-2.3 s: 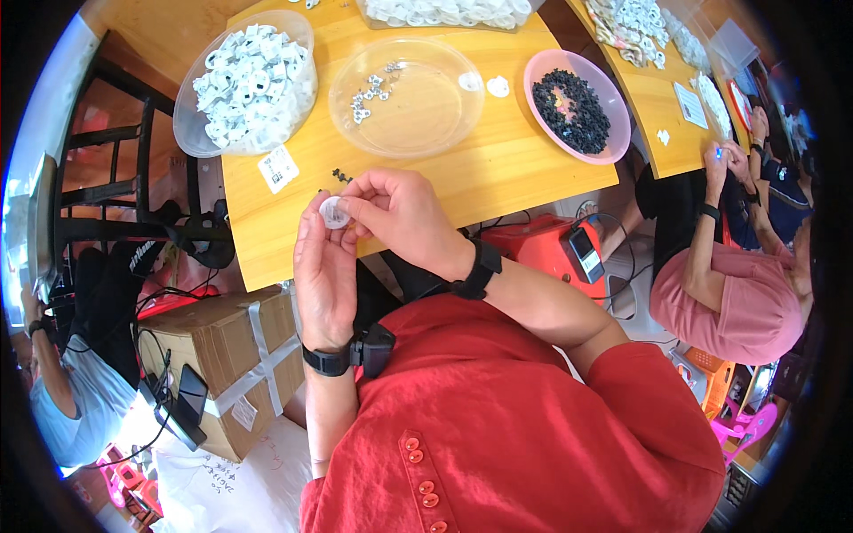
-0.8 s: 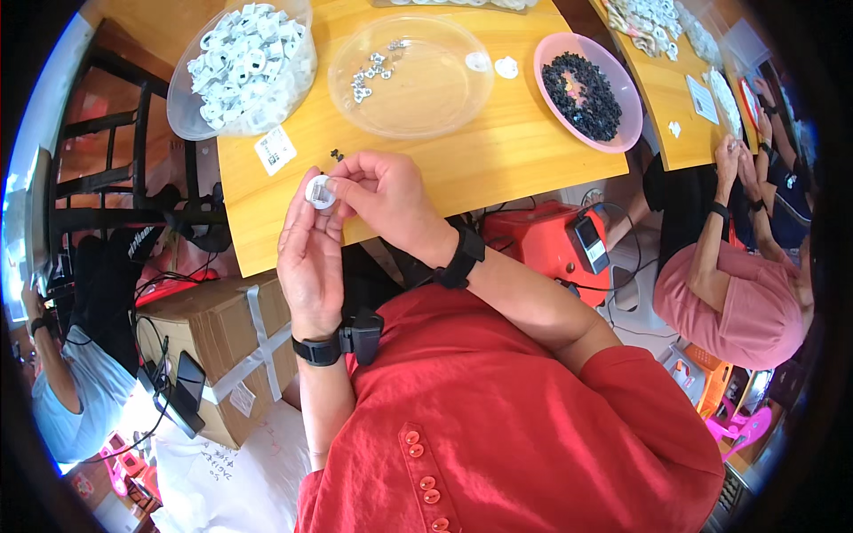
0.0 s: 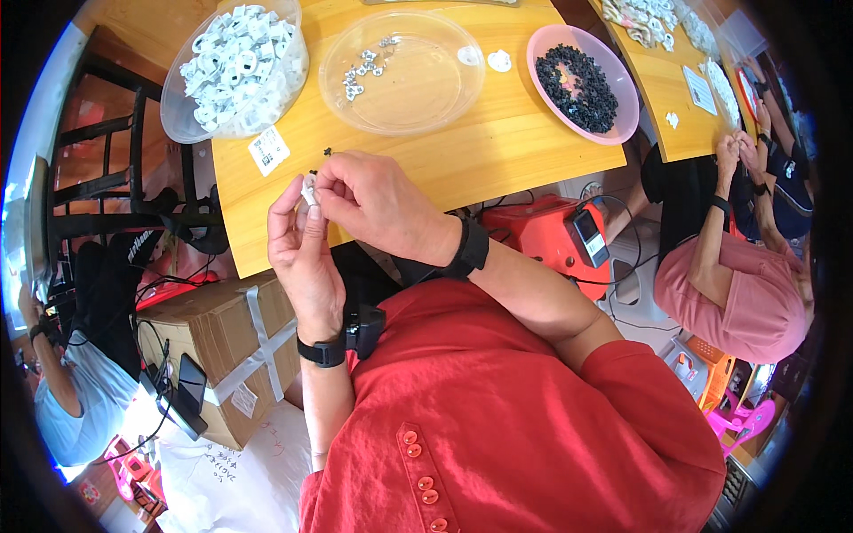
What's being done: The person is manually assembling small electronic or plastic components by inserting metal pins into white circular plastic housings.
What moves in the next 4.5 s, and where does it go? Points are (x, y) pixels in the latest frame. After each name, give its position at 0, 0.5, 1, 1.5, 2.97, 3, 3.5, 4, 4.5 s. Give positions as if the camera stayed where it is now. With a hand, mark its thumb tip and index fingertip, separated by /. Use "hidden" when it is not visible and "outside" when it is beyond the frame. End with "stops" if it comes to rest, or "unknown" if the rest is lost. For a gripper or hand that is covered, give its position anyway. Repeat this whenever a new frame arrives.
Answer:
white round plastic housing: (309, 191) (315, 187) (306, 194) (299, 210) (290, 217) (289, 219) (286, 221) (294, 210) (296, 217)
left hand: (316, 206)/(299, 179) (315, 205)/(306, 176) (291, 203)/(298, 173) (289, 212)/(293, 187) (282, 221)/(288, 199) (281, 222)/(287, 199) (281, 225)/(286, 203) (283, 228)/(291, 184) (287, 233)/(285, 190)
right hand: (322, 196)/(332, 188) (321, 192)/(329, 192) (321, 188)/(321, 185) (319, 205)/(320, 194) (308, 223)/(311, 215) (308, 224)/(311, 216) (305, 225)/(307, 217) (307, 208)/(309, 204) (304, 209)/(304, 204)

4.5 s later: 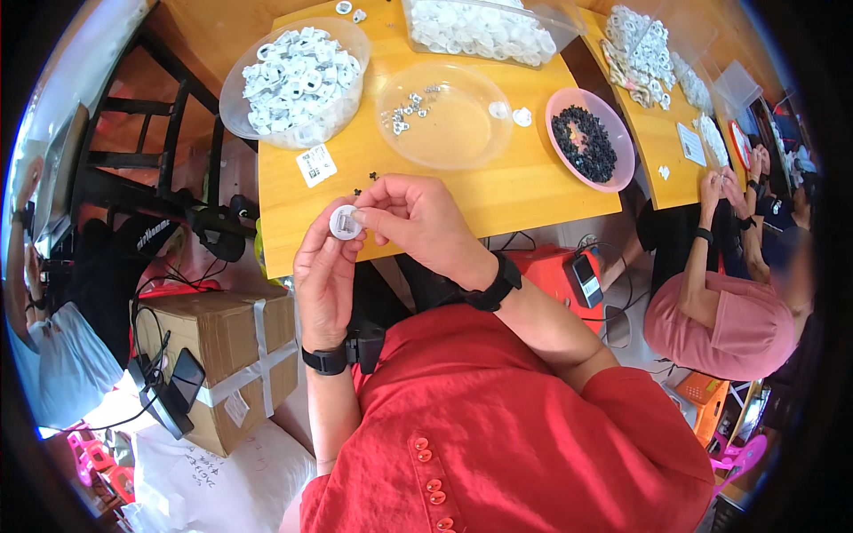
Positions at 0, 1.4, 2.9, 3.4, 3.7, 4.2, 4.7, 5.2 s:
white round plastic housing: (346, 223) (335, 220) hidden (347, 225) (347, 225) (352, 231) (357, 237) (354, 241)
small black plastic pin: (381, 184) (381, 184) (381, 184) hidden hidden hidden (364, 213) (359, 211)
right hand: (359, 216)/(357, 213) (412, 204)/(411, 195) (386, 183)/(388, 181) (372, 181)/(374, 177) (373, 182)/(376, 179) (379, 194)/(379, 186) (370, 202)/(363, 209) (376, 209)/(377, 207)

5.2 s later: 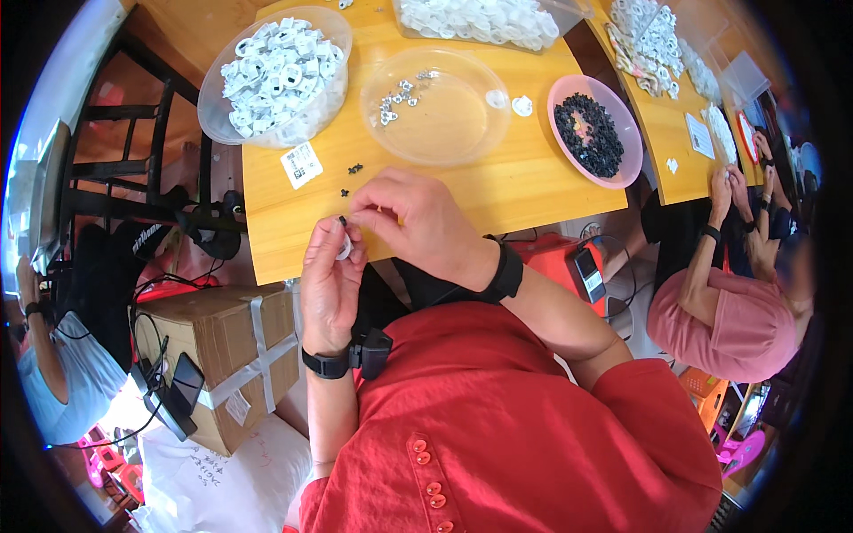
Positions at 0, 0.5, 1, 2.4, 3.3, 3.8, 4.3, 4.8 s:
white round plastic housing: (343, 247) (345, 249) (344, 247) (358, 231) (371, 233) (365, 232) hidden hidden
left hand: (331, 225)/(343, 222) (337, 228)/(346, 223) (336, 225)/(345, 220) (365, 240)/(355, 222) (371, 239)/(364, 223) (367, 240)/(364, 228) (213, 83)/(268, 77) (371, 217)/(376, 208)
right hand: (362, 214)/(365, 211) (372, 235)/(360, 222) (364, 231)/(358, 221) (375, 229)/(374, 223) (380, 234)/(375, 232) (376, 241)/(378, 233) (477, 191)/(475, 175) (569, 146)/(567, 119)

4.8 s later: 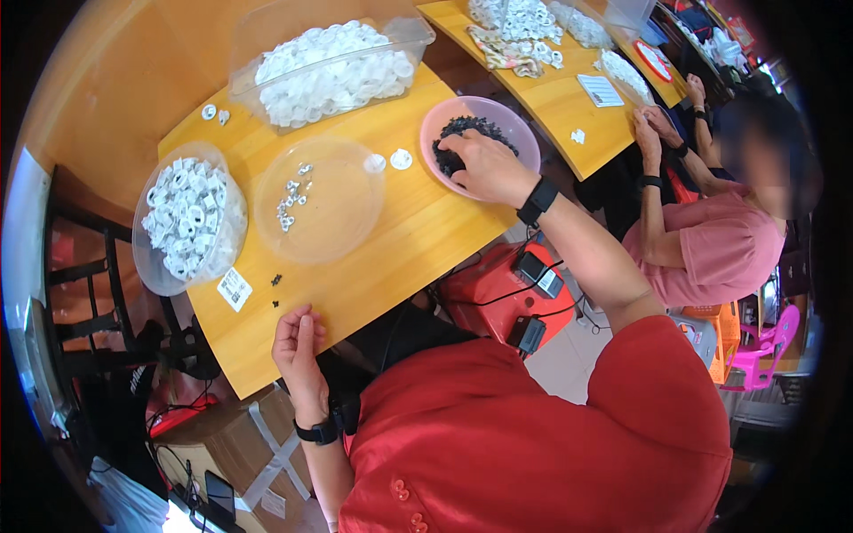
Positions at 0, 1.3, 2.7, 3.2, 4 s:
white round plastic housing: (401, 159) (308, 327) (288, 338) (292, 345) (278, 350)
left hand: (305, 315)/(308, 306) (309, 341)/(303, 313) (285, 331)/(288, 318) (281, 330)/(289, 320) (286, 328)/(285, 314)
right hand: (461, 174)/(450, 149) (315, 316)/(302, 312) (316, 187)/(324, 183) (303, 217)/(306, 215) (294, 318)/(280, 300)

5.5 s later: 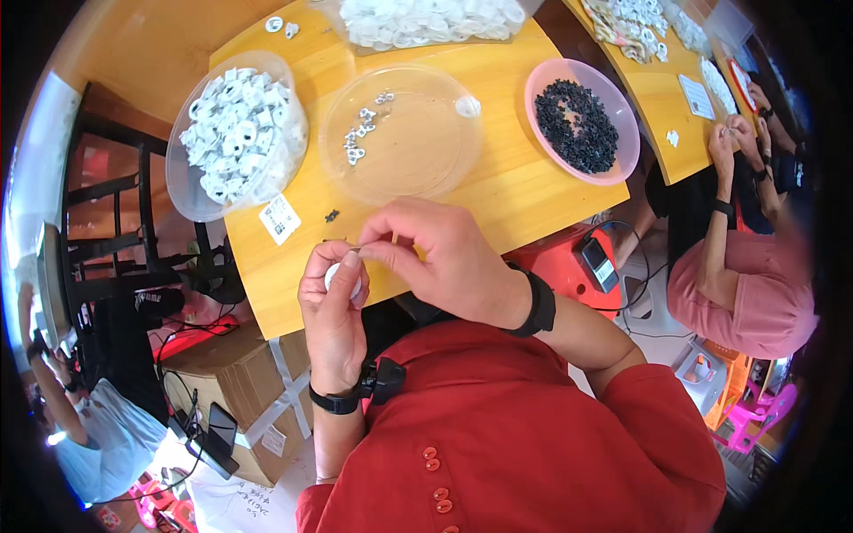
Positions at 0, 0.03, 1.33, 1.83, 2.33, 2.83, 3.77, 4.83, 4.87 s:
white round plastic housing: (343, 280) (340, 284) (324, 281) (330, 290) (332, 298) (336, 290) (333, 263) (333, 252) (333, 252)
small metal insert: (356, 249) (354, 253) (324, 280) (327, 295) hidden hidden (337, 264) (336, 254) (336, 255)
left hand: (351, 255)/(350, 251) (348, 261)/(348, 258) (292, 275)/(329, 261) (298, 275)/(337, 274) (304, 276)/(342, 282) (307, 269)/(344, 275) (319, 265)/(334, 236) (320, 254)/(332, 235) (321, 253)/(332, 234)
right hand: (377, 245)/(375, 235) (370, 251)/(369, 242) (342, 268)/(344, 264) (343, 294)/(345, 287) (352, 306)/(350, 305) (359, 305)/(354, 298) (345, 261)/(351, 261) (350, 261)/(356, 253) (350, 261)/(356, 253)

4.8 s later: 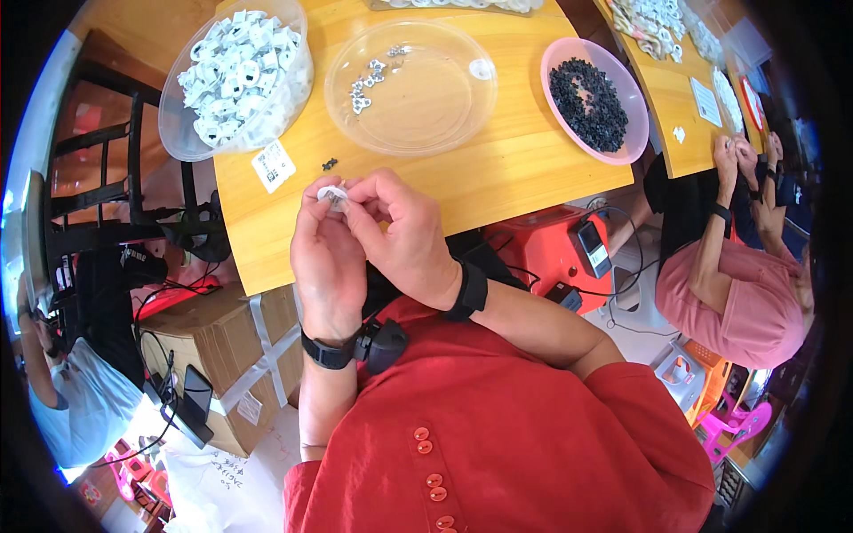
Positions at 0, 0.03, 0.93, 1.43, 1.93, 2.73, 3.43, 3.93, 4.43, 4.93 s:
white round plastic housing: (332, 197) (332, 198) (332, 196) (341, 192) (343, 191) (352, 195) (357, 227) (348, 246) (314, 267) (300, 281)
small metal insert: (335, 200) (335, 200) (338, 202) (345, 195) (345, 194) (355, 196) hidden hidden hidden hidden
left hand: (317, 199)/(331, 180) (318, 199)/(332, 179) (318, 195)/(330, 177) (323, 191)/(337, 169) (325, 194)/(332, 167) (339, 212)/(334, 172) (359, 245)/(348, 213) (353, 264)/(342, 240) (314, 281)/(306, 257) (289, 284)/(295, 263)
right hand: (350, 207)/(357, 199) (350, 207)/(357, 199) (354, 210)/(362, 202) (364, 203)/(371, 198) (366, 202)/(372, 194) (369, 195)/(370, 185) (363, 227)/(360, 216) (346, 243)/(346, 243) (333, 227)/(341, 204) (343, 193)/(347, 180)

